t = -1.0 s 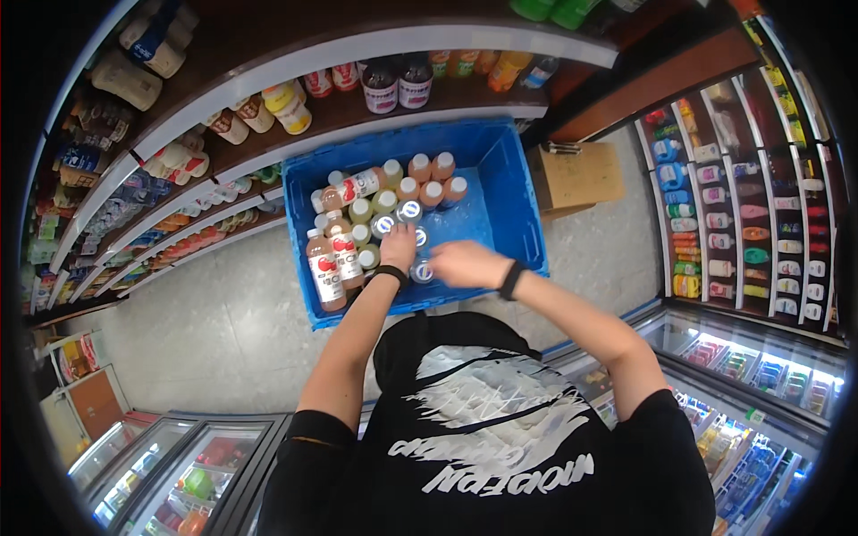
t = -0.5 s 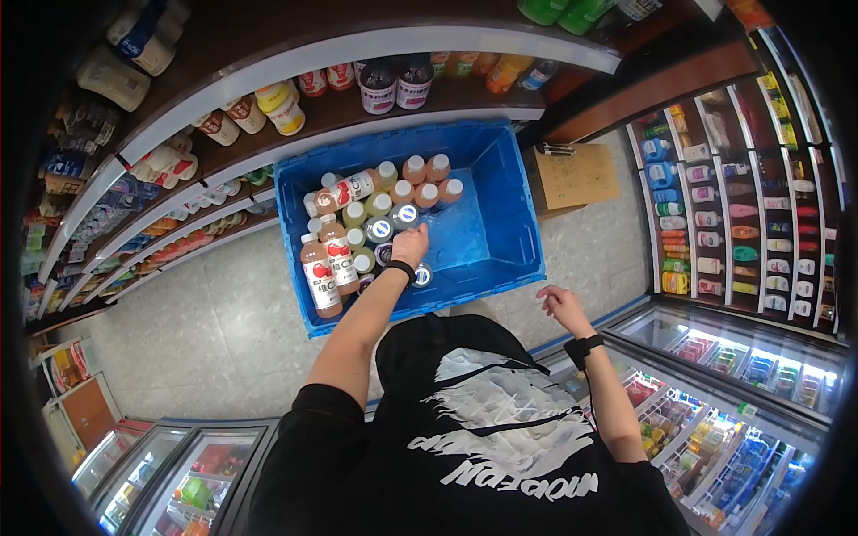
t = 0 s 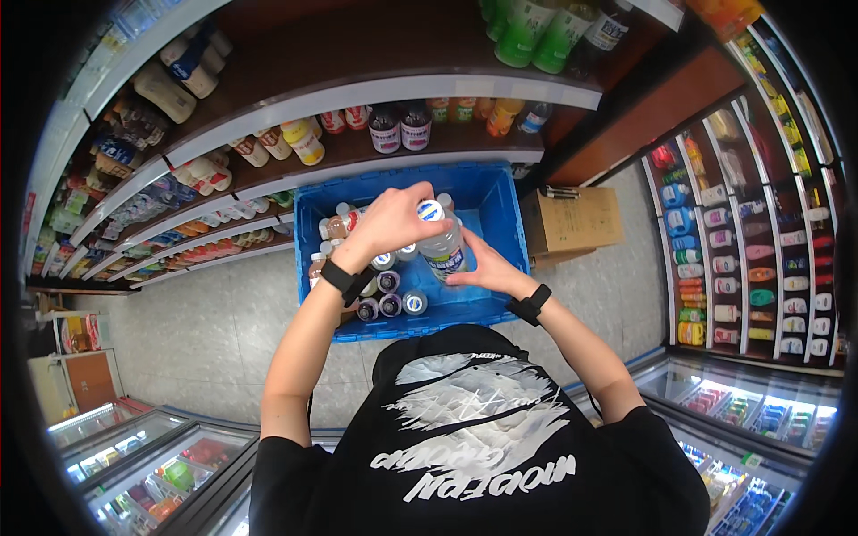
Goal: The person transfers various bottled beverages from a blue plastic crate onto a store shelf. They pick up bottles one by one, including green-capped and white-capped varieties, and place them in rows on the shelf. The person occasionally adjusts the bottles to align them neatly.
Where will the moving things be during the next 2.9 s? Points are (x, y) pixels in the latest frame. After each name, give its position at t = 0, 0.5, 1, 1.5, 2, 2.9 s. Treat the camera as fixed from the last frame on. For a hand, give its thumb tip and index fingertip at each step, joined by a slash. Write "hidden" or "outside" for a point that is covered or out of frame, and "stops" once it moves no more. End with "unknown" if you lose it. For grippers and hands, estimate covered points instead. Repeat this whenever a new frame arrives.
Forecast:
clear bottle with white and blue cap: (440, 243) (462, 205) (471, 47) (464, 0) outside hidden
left hand: (449, 224)/(427, 209) (483, 233)/(445, 176) (469, 76)/(462, 13) outside outside (422, 311)/(413, 296)
right hand: (448, 280)/(454, 225) (469, 255)/(464, 200) (561, 268)/(565, 254) (581, 383)/(579, 388) (584, 388)/(581, 390) (626, 346)/(620, 347)

